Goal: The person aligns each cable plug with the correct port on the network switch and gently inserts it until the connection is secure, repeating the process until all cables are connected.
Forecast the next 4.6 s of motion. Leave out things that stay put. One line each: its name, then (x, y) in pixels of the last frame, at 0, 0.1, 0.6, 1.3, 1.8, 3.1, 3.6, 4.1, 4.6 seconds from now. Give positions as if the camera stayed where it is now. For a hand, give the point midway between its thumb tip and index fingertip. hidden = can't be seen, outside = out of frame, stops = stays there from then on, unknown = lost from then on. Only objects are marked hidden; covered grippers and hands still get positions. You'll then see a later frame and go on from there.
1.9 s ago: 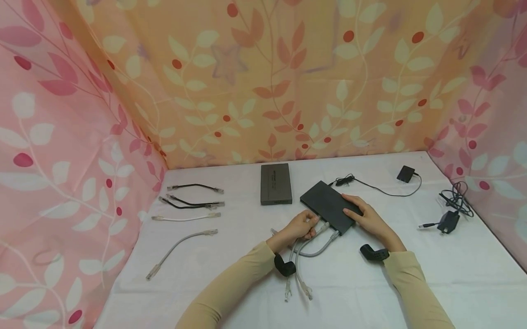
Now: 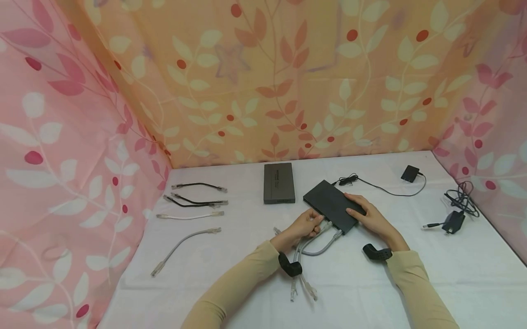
left hand: (321, 220) (322, 220) (322, 219) (323, 218) (324, 219) (304, 228) (284, 227) (268, 227) (250, 229)

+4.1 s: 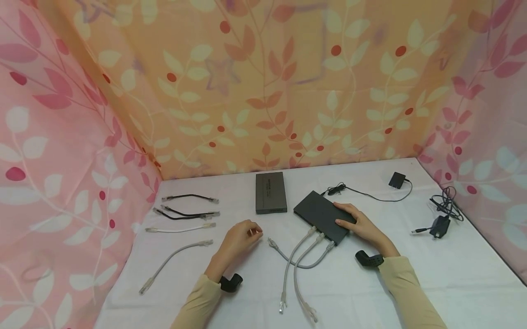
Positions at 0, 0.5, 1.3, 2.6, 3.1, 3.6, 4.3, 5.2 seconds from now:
gray ethernet cable: (170, 256) (170, 256) (169, 257) (172, 279) (244, 235) (255, 230) (278, 222) (255, 245)
left hand: (261, 236) (242, 239) (211, 243) (224, 229) (243, 236) (257, 233) (280, 224) (299, 227)
right hand: (336, 213) (336, 213) (335, 213) (336, 213) (335, 213) (336, 213) (331, 223) (329, 221)

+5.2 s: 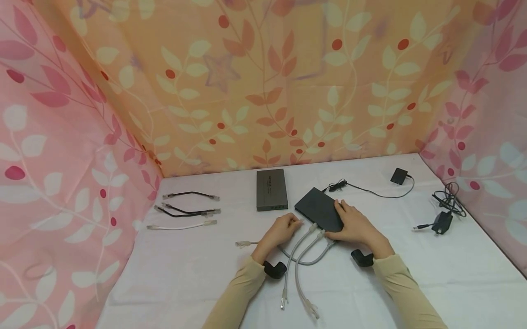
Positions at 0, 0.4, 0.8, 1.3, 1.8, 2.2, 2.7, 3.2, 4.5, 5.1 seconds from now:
left hand: (299, 225) (304, 223) (305, 223) (306, 224) (305, 222) (305, 222) (305, 222) (307, 221) (310, 218) (311, 219)

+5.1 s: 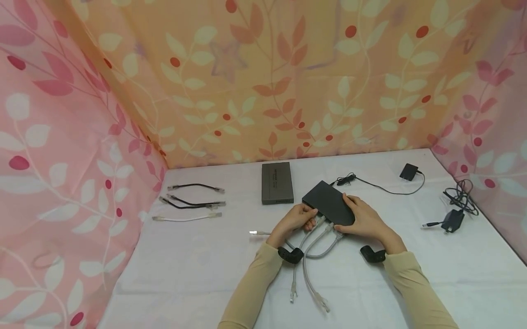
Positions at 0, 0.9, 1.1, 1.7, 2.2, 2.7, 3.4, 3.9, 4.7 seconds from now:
gray ethernet cable: (268, 234) (275, 236) (275, 235) (273, 236) (273, 234) (266, 233) (286, 234) stops
left hand: (317, 215) (314, 216) (314, 215) (314, 214) (313, 214) (309, 212) (231, 206) (211, 212) (210, 216)

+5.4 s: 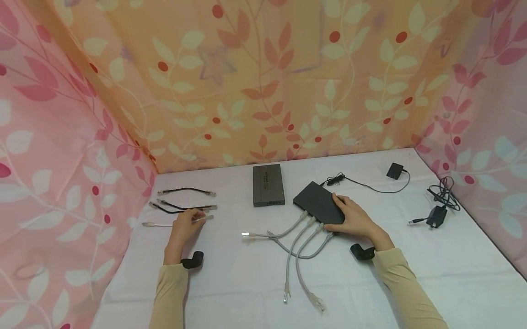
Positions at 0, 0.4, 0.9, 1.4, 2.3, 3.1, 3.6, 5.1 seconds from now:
white ethernet cable: (170, 226) (169, 229) (173, 229) (185, 232) (210, 230) (234, 226) (243, 234) (251, 243)
left hand: (202, 219) (203, 217) (207, 211) (223, 208) (249, 208) (274, 206) (286, 208) (294, 210)

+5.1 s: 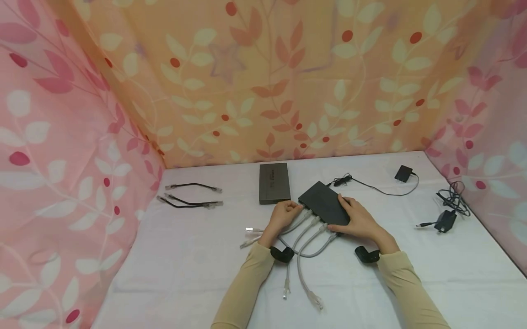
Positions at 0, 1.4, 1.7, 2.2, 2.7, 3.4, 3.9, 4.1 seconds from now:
white ethernet cable: (257, 239) (259, 240) (260, 242) (262, 244) (264, 242) (266, 241) stops

